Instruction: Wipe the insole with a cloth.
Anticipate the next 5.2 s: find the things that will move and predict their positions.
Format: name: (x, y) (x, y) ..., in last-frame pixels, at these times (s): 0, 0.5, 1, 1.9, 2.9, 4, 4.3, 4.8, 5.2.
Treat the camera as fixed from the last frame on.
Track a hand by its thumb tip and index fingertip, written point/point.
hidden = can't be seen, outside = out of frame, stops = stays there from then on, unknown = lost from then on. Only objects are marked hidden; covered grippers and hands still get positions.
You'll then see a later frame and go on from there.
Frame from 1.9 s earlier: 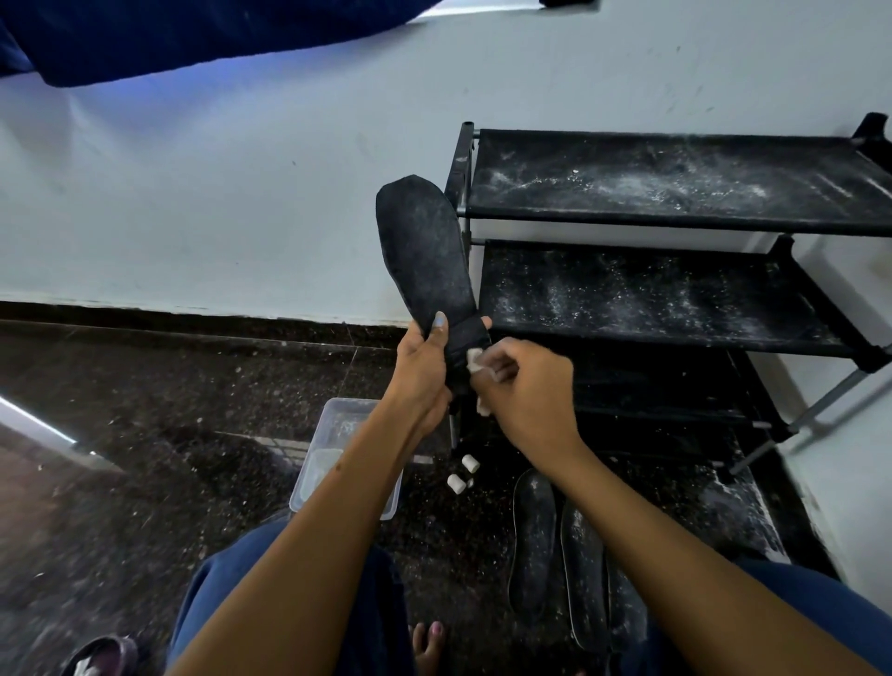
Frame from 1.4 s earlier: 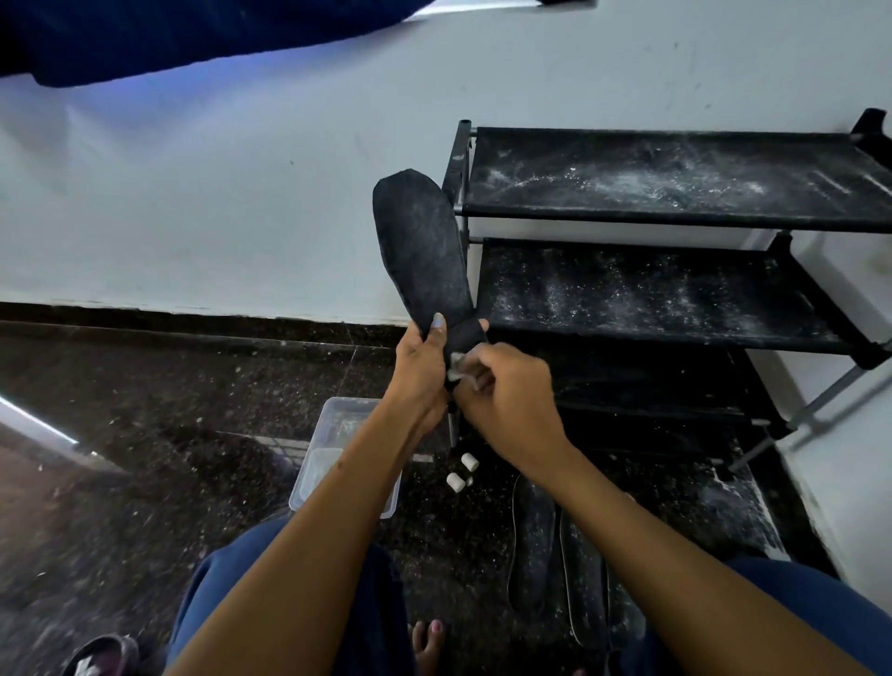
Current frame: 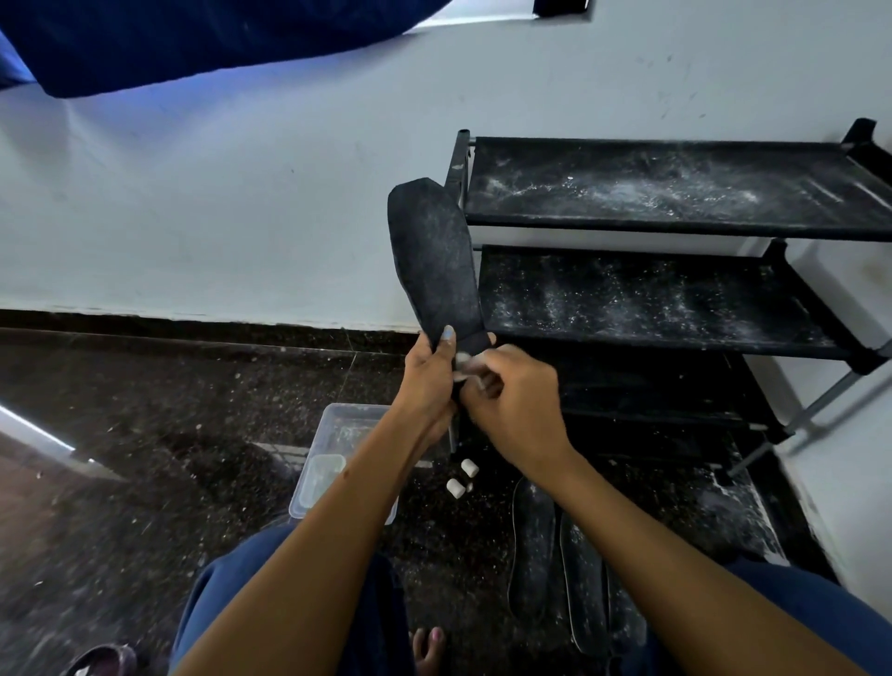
black insole: (442, 286) (431, 292) (462, 293) (459, 314) (488, 535) (473, 546) (474, 554) stops
dusty dark grey insole: (531, 549) (531, 549) (531, 549) (531, 549) (531, 549) (531, 549) (531, 549) (546, 486) (635, 540)
small white cloth: (464, 365) (477, 368) (480, 338) (528, 446) (498, 550) (535, 569) (533, 582) (545, 589) (582, 506)
left hand: (451, 328)/(468, 322) (440, 322)/(458, 318) (465, 339)/(489, 337) (449, 344)/(476, 346) (484, 552)/(466, 552) (468, 569)/(451, 564) (519, 565)/(510, 564) (513, 588)/(502, 590) (528, 517)/(539, 517)
right hand: (468, 380)/(461, 375) (482, 377)/(477, 376) (490, 350)/(478, 339) (513, 443)/(507, 436) (499, 545)/(495, 545) (532, 556)/(529, 550) (523, 572)/(533, 567) (539, 578)/(542, 586) (579, 501)/(575, 495)

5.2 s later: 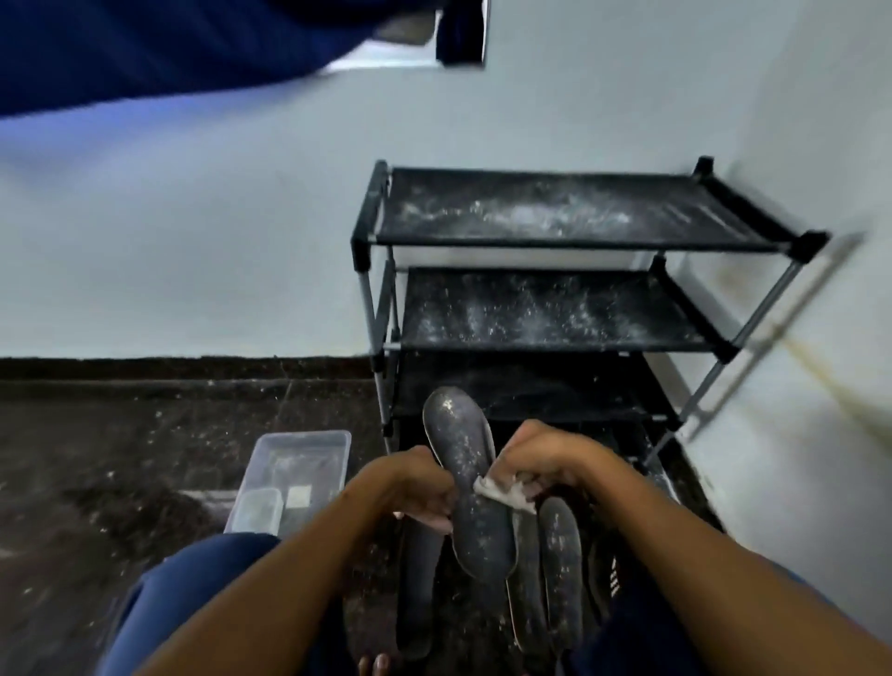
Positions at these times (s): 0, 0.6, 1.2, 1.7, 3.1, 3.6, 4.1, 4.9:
dusty dark grey insole: (470, 482) (470, 428) (459, 428) (473, 467) (470, 466) (470, 467) (472, 461) (462, 459)
small white cloth: (503, 492) (504, 420) (522, 405) (484, 327) (479, 328) (442, 363) (469, 344) (447, 365)
left hand: (452, 509)/(462, 507) (439, 338)/(465, 365) (390, 319)/(473, 342) (439, 330)/(516, 377) (423, 327)/(512, 362) (413, 329)/(496, 366) (420, 326)/(501, 359) (410, 323)/(488, 361)
right hand: (499, 488)/(497, 483) (496, 416)/(486, 413) (515, 399)/(503, 392) (497, 334)/(484, 307) (483, 336)/(478, 321) (445, 372)/(441, 363) (472, 352)/(471, 346) (455, 377)/(444, 370)

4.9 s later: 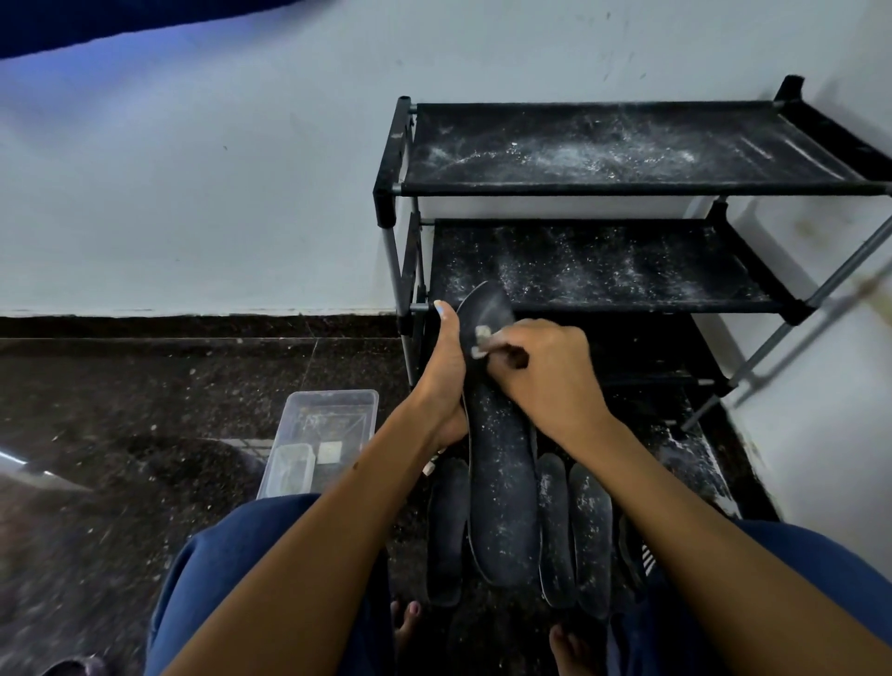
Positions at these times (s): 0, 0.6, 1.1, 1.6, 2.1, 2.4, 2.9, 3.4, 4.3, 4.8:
dusty dark grey insole: (498, 439) (505, 446) (496, 451) (493, 436) (492, 442) (491, 435) (493, 438) (496, 434) (499, 432) (497, 410)
small white cloth: (482, 342) (511, 304) (475, 337) (491, 322) (516, 325) (531, 303) (514, 331) (508, 335) (507, 338) (491, 355)
left hand: (443, 297)/(527, 338) (456, 309)/(542, 344) (461, 317)/(527, 352) (457, 303)/(535, 341) (481, 304)/(550, 358) (473, 298)/(540, 354) (471, 315)/(524, 354) (472, 317)/(516, 349) (489, 332)/(522, 353) (481, 322)/(506, 353)
right hand: (491, 355)/(479, 347) (522, 319)/(510, 296) (482, 352)/(470, 337) (496, 328)/(490, 321) (522, 328)/(516, 334) (546, 318)/(533, 298) (518, 333)/(514, 335) (517, 349)/(504, 337) (520, 353)/(506, 328) (492, 359)/(487, 362)

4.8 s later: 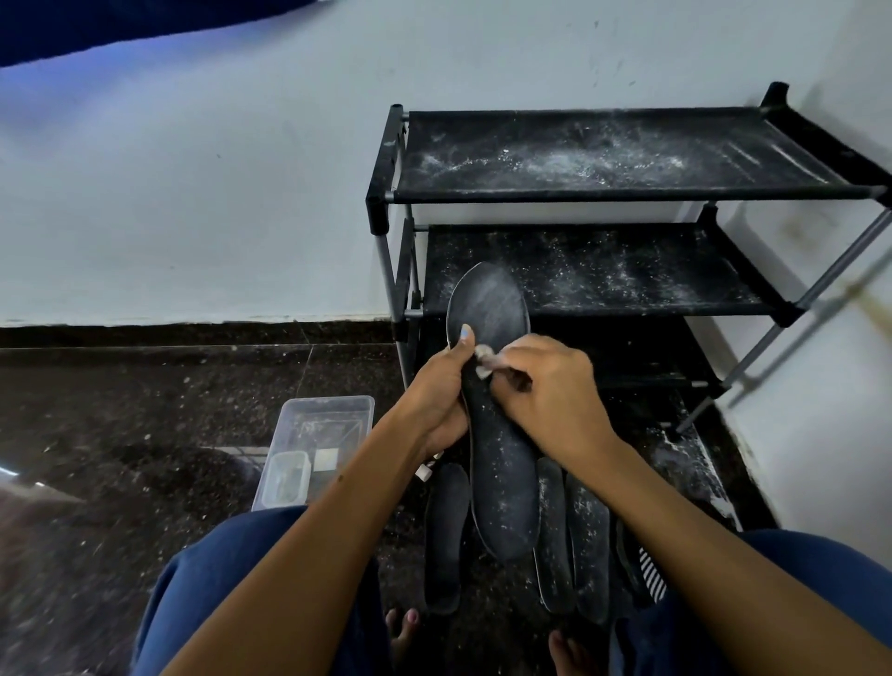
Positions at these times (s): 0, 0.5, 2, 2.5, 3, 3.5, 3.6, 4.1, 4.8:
dusty dark grey insole: (492, 415) (487, 404) (499, 406) (486, 407) (494, 375) (487, 377) (483, 381) (476, 370) (477, 359)
small white cloth: (485, 361) (485, 366) (502, 334) (472, 363) (503, 332) (483, 350) (480, 358) (475, 357) (458, 404)
left hand: (475, 329)/(500, 358) (462, 322)/(500, 337) (474, 328)/(516, 340) (462, 325)/(498, 341) (482, 330)/(515, 338) (474, 322)/(508, 340) (472, 324)/(505, 340) (461, 316)/(500, 338) (463, 318)/(501, 344)
right hand: (486, 365)/(481, 368) (485, 374)/(482, 371) (517, 340)/(509, 328) (480, 373)/(470, 362) (518, 338)/(512, 312) (500, 352)/(486, 344) (493, 360)/(480, 359) (488, 362)/(478, 351) (466, 418)/(458, 417)

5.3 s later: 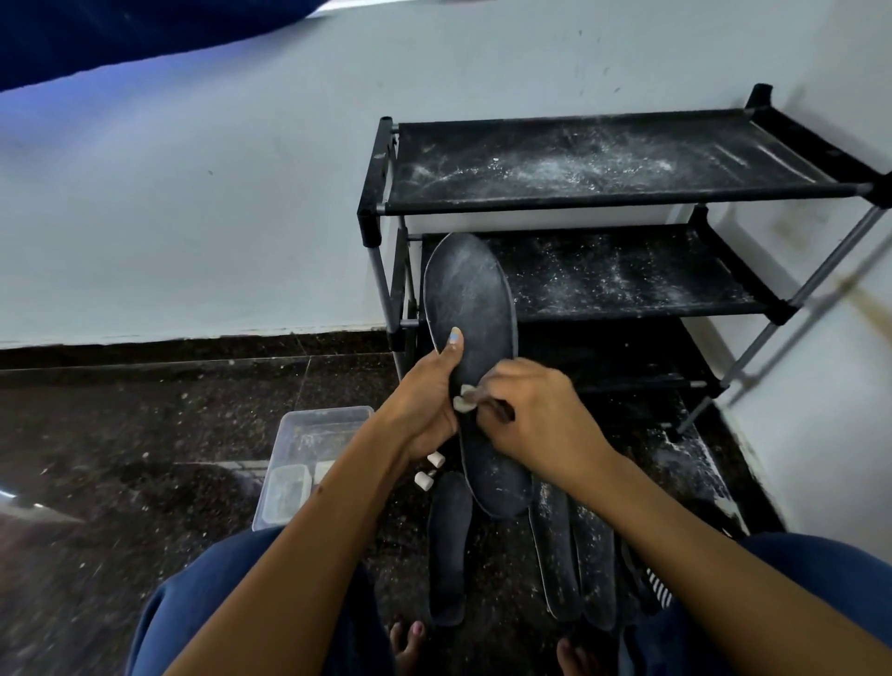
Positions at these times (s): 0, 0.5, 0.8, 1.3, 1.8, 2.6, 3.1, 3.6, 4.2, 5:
dusty dark grey insole: (478, 367) (484, 347) (472, 327) (463, 323) (466, 322) (464, 320) (455, 303) (459, 307) (447, 293) (465, 306)
small white cloth: (466, 399) (482, 364) (476, 379) (482, 367) (468, 368) (474, 374) (461, 399) (470, 413) (496, 442) (489, 365)
left hand: (460, 331)/(500, 346) (473, 338)/(503, 352) (458, 327)/(488, 327) (451, 327)/(477, 323) (455, 331)/(481, 330) (451, 326)/(479, 329) (455, 329)/(482, 337) (457, 331)/(485, 336) (450, 320)/(478, 321) (461, 332)/(493, 336)
right hand: (478, 405)/(473, 405) (494, 369)/(487, 362) (483, 384)/(477, 384) (490, 371)/(483, 367) (473, 377)/(467, 370) (478, 378)/(471, 377) (465, 406)/(461, 412) (473, 419)/(471, 423) (492, 444)/(495, 444) (496, 378)/(481, 370)

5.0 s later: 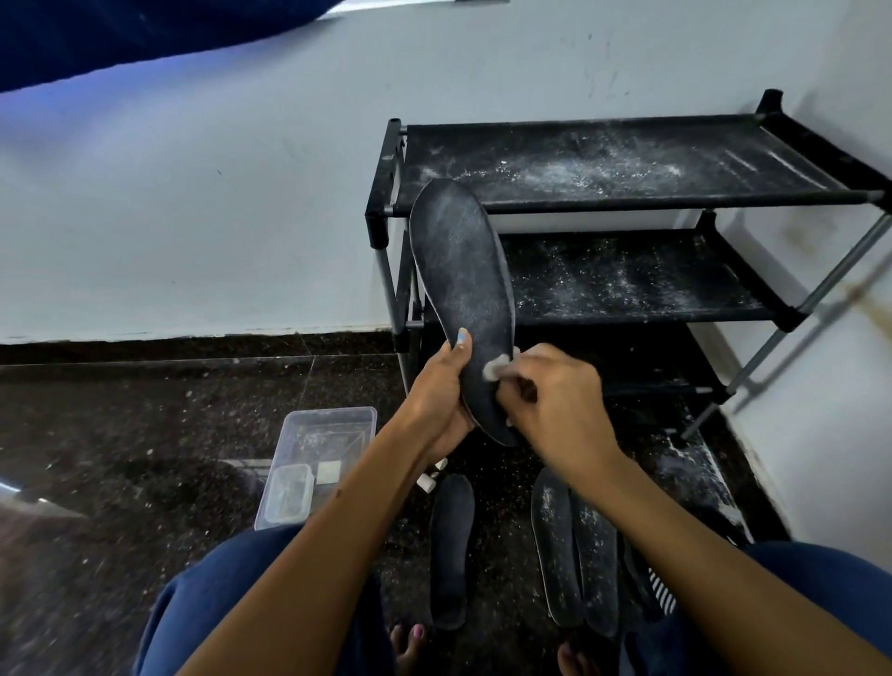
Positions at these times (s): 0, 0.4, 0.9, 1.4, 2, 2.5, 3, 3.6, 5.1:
dusty dark grey insole: (472, 308) (472, 309) (464, 302) (451, 298) (447, 295) (452, 297) (459, 296) (475, 315) (486, 359)
small white cloth: (496, 368) (477, 379) (482, 394) (487, 405) (481, 393) (488, 386) (475, 386) (497, 367) (508, 352)
left hand: (468, 335)/(501, 339) (466, 334)/(497, 337) (458, 327)/(487, 328) (445, 323)/(476, 322) (444, 320)/(474, 323) (449, 322)/(474, 323) (456, 325)/(482, 325) (470, 340)/(497, 336) (493, 403)/(511, 359)
right hand: (503, 381)/(488, 373) (485, 390)/(473, 382) (492, 400)/(484, 399) (491, 417)/(488, 414) (488, 401)/(486, 398) (496, 398)/(485, 389) (485, 392)/(473, 385) (503, 378)/(486, 370) (518, 365)/(504, 353)

